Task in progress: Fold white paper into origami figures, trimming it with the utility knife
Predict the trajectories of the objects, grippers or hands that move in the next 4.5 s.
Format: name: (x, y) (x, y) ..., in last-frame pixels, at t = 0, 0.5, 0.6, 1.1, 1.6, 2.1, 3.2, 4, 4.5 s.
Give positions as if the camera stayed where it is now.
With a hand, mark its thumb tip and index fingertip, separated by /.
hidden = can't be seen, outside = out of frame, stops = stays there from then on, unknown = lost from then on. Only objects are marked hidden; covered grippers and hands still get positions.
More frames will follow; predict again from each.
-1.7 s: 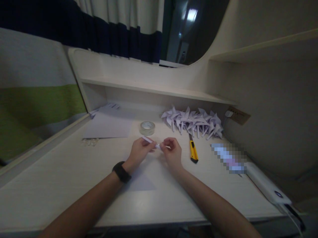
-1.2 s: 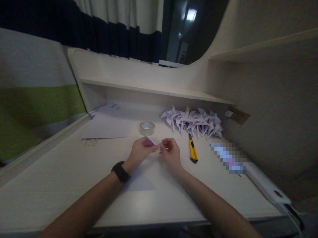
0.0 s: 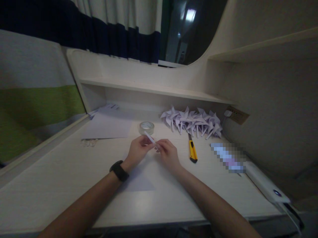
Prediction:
rolled white paper stick: (155, 144) (155, 145) (155, 145) (155, 147) (158, 148) (155, 149) (153, 151) (157, 143) (157, 145)
left hand: (156, 144)/(153, 143) (157, 145)/(155, 144) (157, 145)/(155, 144) (156, 143)/(156, 142) (158, 144)/(160, 142) (157, 142)/(157, 140) (157, 138)/(158, 141) (158, 144)/(158, 145) (157, 147)/(159, 148)
right hand: (158, 146)/(154, 146) (155, 149)/(153, 151) (156, 148)/(152, 152) (155, 147)/(152, 153) (156, 149)/(155, 154) (155, 148)/(152, 154) (151, 153)/(149, 155) (160, 143)/(159, 144) (157, 145)/(158, 147)

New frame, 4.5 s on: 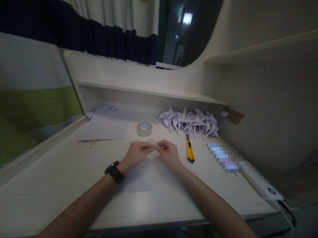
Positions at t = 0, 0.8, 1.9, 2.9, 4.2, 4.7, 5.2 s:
rolled white paper stick: (155, 146) (153, 148) (138, 159) (142, 158) (153, 160) (153, 157) (174, 167)
yellow utility knife: (190, 149) (190, 149) (192, 145) (184, 161) (180, 152) stops
left hand: (155, 147)/(157, 149) (153, 149)/(152, 155) (158, 162)/(157, 166) (157, 161)/(156, 164) (152, 160)/(153, 163) (153, 149)/(154, 150) unknown
right hand: (155, 145)/(156, 147) (156, 145)/(157, 147) (192, 148)/(196, 148) (191, 164)/(178, 159) (182, 154)/(174, 156) (178, 155)/(172, 156) (174, 153)/(171, 153)

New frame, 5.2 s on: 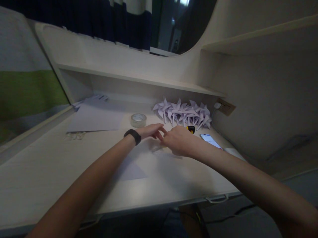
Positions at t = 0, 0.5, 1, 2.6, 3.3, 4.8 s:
rolled white paper stick: (168, 155) (168, 156) (149, 158) (153, 152) hidden (139, 147)

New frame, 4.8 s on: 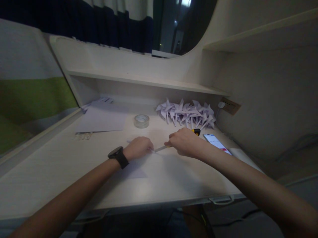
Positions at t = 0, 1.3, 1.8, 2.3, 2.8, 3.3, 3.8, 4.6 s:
rolled white paper stick: (142, 147) (145, 141) (140, 141) (139, 134) (136, 141) (135, 143) (135, 143) (140, 138)
yellow utility knife: (175, 142) (182, 129) (167, 144) (167, 138) (167, 140) (168, 140) stops
left hand: (150, 150)/(152, 151) (152, 141)/(156, 141) (146, 130)/(148, 126) (145, 129)/(145, 126) (143, 128)/(146, 129) (144, 129)/(146, 130) (145, 131)/(147, 132) (145, 134)/(146, 135)
right hand: (175, 144)/(169, 146) (186, 135)/(176, 125) (163, 145)/(162, 131) (167, 145)/(164, 131) (169, 146)/(160, 136) (170, 146)/(160, 136) (170, 145)/(160, 137) (169, 146)/(160, 139)

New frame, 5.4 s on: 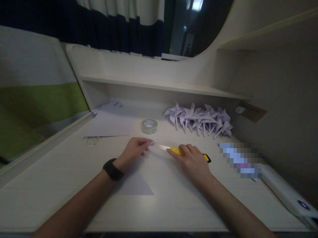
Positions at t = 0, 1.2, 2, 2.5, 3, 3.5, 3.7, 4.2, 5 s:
rolled white paper stick: (148, 145) (148, 145) (149, 144) (136, 144) (151, 146) (145, 157) (153, 153) (155, 154) (156, 161)
yellow utility knife: (180, 151) (179, 153) (178, 154) (181, 148) (186, 144) (190, 157) (194, 163) (193, 164) (196, 169)
left hand: (153, 142)/(154, 144) (150, 145)/(154, 144) (150, 143)/(153, 143) (150, 141)/(153, 141) (157, 147)/(160, 145) (158, 149)/(160, 148) (161, 151)/(162, 150) (160, 153)/(161, 154) (161, 164)/(160, 167)
right hand: (178, 157)/(168, 149) (179, 159)/(167, 150) (178, 160)/(167, 149) (181, 152)/(175, 141) (185, 148)/(181, 137) (189, 164)/(182, 151) (190, 168)/(182, 156) (189, 169)/(181, 157) (190, 173)/(181, 165)

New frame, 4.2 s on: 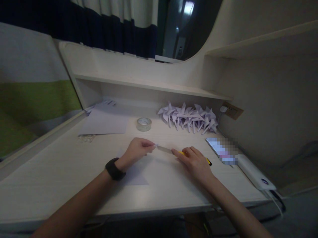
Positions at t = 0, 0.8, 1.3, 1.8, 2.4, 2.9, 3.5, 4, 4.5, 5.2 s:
rolled white paper stick: (151, 148) (152, 155) (153, 159) stops
left hand: (155, 147)/(155, 148) (156, 157)/(155, 160) (155, 160)/(157, 162) (154, 159)/(156, 161) (154, 159)/(156, 161) (151, 159)/(152, 162) stops
right hand: (180, 159)/(173, 150) (180, 162)/(173, 156) (179, 160)/(172, 157) (180, 160)/(173, 158) (180, 160)/(173, 158) (179, 161)/(173, 160) (179, 162)/(174, 163) stops

